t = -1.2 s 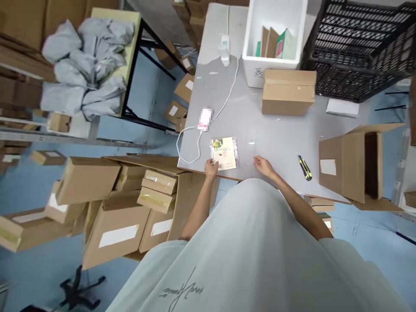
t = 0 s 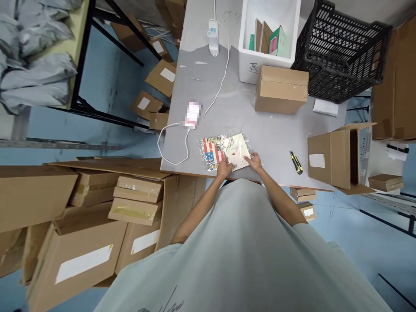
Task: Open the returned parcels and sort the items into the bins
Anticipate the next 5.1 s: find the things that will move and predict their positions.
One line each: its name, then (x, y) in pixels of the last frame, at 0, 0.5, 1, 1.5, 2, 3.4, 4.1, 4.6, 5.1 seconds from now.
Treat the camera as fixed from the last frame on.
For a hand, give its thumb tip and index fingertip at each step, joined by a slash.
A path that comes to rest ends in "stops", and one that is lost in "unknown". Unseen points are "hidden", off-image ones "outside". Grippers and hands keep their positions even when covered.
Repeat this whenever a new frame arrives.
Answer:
cream and pink illustrated booklet: (236, 151) (262, 145) (279, 156) (286, 162) (288, 163) (283, 154) (288, 166) (298, 180) (298, 176)
clear plastic sleeve: (235, 151) (262, 145) (277, 156) (284, 162) (287, 163) (282, 153) (288, 165) (299, 180) (298, 176)
left hand: (231, 164)/(229, 159) (256, 151)/(252, 151) (258, 154)/(253, 153) (259, 156)/(255, 154) (266, 161)/(260, 158) (266, 161)/(261, 159) (269, 161)/(266, 146) (277, 169)/(272, 155) (276, 165)/(274, 152)
right hand: (245, 155)/(247, 156) (255, 170)/(254, 163) (286, 153)/(281, 149) (295, 152)/(291, 149) (264, 162)/(262, 154) (259, 151)/(257, 150) (274, 155)/(269, 157) (275, 164)/(272, 157) (272, 162)/(266, 159)

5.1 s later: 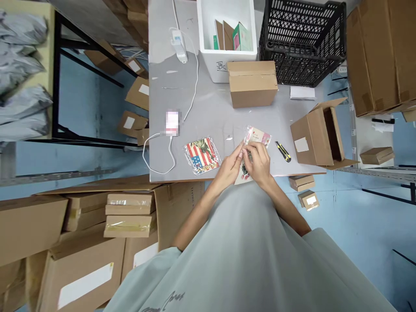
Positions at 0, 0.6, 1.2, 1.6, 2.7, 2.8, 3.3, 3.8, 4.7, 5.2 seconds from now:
cream and pink illustrated booklet: (252, 154) (251, 154) (244, 150) (244, 151) (231, 162) (230, 162) (235, 164) (241, 168) (250, 158) (281, 141)
clear plastic sleeve: (252, 154) (252, 153) (245, 150) (245, 150) (232, 160) (231, 160) (235, 162) (238, 166) (237, 156) (219, 139)
left hand: (245, 152)/(247, 141) (241, 147)/(245, 139) (231, 142)/(234, 140) (240, 153)/(237, 151) (224, 164)/(225, 160) (225, 164)/(225, 160) (228, 166)/(231, 161) (229, 171)/(228, 172) (223, 157)/(224, 151) (195, 140)/(194, 141)
right hand: (244, 150)/(240, 149) (276, 125)/(273, 127) (254, 137)/(252, 141) (266, 126)/(266, 132) (254, 151)/(251, 154) (251, 157)/(250, 157) (251, 162)/(256, 161) (255, 170)/(256, 168) (266, 156)/(270, 157) (296, 143)/(298, 147)

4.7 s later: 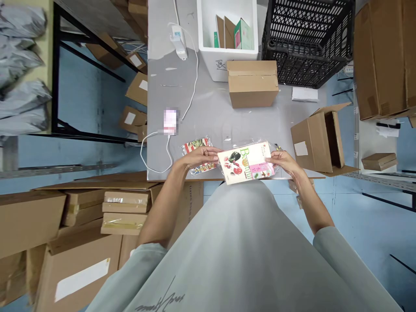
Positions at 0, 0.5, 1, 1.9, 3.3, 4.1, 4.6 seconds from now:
cream and pink illustrated booklet: (246, 163) (279, 146) (260, 133) (224, 135) stops
American flag booklet: (198, 153) (198, 153) (198, 153) (191, 154) (213, 151) (237, 166) (249, 160)
clear plastic sleeve: (233, 161) (216, 141) (247, 151) (260, 134) stops
clear plastic sleeve: (198, 153) (198, 153) (198, 153) (191, 154) (206, 152) (238, 165) (251, 159)
left hand: (220, 160)/(221, 154) (193, 141)/(191, 142) (245, 152)/(241, 151) (196, 167)/(188, 166) (206, 146)/(207, 147) (231, 157)/(228, 160) (240, 160)/(241, 150)
right hand: (263, 162)/(268, 162) (294, 149)/(297, 152) (276, 142)/(275, 143) (223, 160)/(225, 160) (250, 154)/(255, 150) (253, 157)/(261, 132) (257, 149)/(258, 149)

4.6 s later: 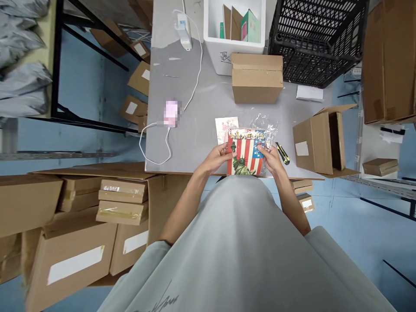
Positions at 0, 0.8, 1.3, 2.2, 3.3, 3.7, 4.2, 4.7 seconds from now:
American flag booklet: (246, 153) (239, 148) (235, 153) (231, 152) (217, 158) (219, 161) (219, 163) (228, 159)
clear plastic sleeve: (248, 152) (238, 146) (234, 151) (231, 151) (213, 159) (215, 162) (212, 164) (212, 164)
left hand: (239, 155)/(241, 146) (238, 153)/(231, 153) (235, 153)/(235, 150) (224, 148)/(227, 143) (206, 152)/(213, 147) (209, 156)/(218, 151) (208, 159)/(216, 155) (204, 173)/(206, 167)
right hand: (257, 146)/(258, 146) (225, 144)/(222, 142) (247, 131)/(243, 133) (254, 133)/(250, 137) (245, 148)/(242, 149) (239, 154)/(238, 150) (238, 154)/(238, 158) (238, 156)/(243, 157)

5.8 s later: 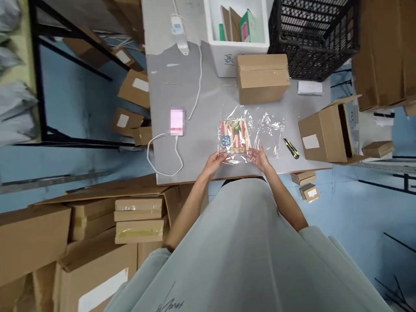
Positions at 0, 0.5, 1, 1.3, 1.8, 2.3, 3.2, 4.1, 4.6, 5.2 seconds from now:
clear plastic sleeve: (269, 133) (269, 133) (284, 133) (310, 134) (362, 148) (364, 136) (339, 128) (348, 130) hidden hidden
clear plastic sleeve: (237, 137) (269, 137) (272, 138) (289, 140) (316, 155) (335, 139) (319, 130) (323, 132) hidden hidden
left hand: (230, 154)/(228, 154) (262, 150)/(258, 146) (266, 144)/(262, 143) (279, 138)/(273, 137) (312, 135)/(309, 140) unknown
right hand: (254, 143)/(250, 150) (277, 149)/(281, 148) (276, 144)/(279, 146) (301, 143)/(295, 146) (346, 150)/(328, 155) (336, 144)/(332, 145) (319, 144)/(321, 136) (341, 139)/(336, 137) (339, 150)/(335, 148) (336, 155)/(336, 152)

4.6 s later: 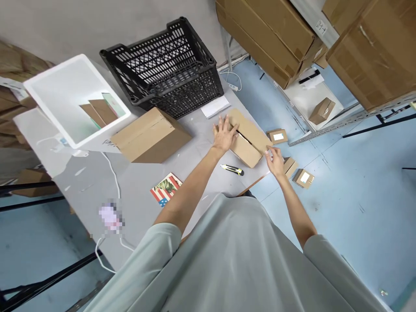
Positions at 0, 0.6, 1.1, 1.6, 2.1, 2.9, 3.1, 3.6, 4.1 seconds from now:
open cardboard box with white label: (246, 139) (250, 140) (316, 155) (312, 162) hidden hidden hidden hidden hidden
American flag booklet: (166, 189) (166, 189) (166, 189) (166, 189) (166, 189) (171, 196) (170, 196) (151, 208) (143, 236)
left hand: (240, 138)/(239, 123) (235, 136)/(237, 127) (300, 147)/(307, 139) (295, 158)/(302, 151) (229, 177)/(233, 169) (173, 210)/(170, 207) (177, 209)/(174, 207) (150, 218)/(151, 211) (132, 227)/(137, 206)
right hand: (266, 151)/(267, 147) (269, 156)/(271, 150) (319, 180)/(326, 176) unknown

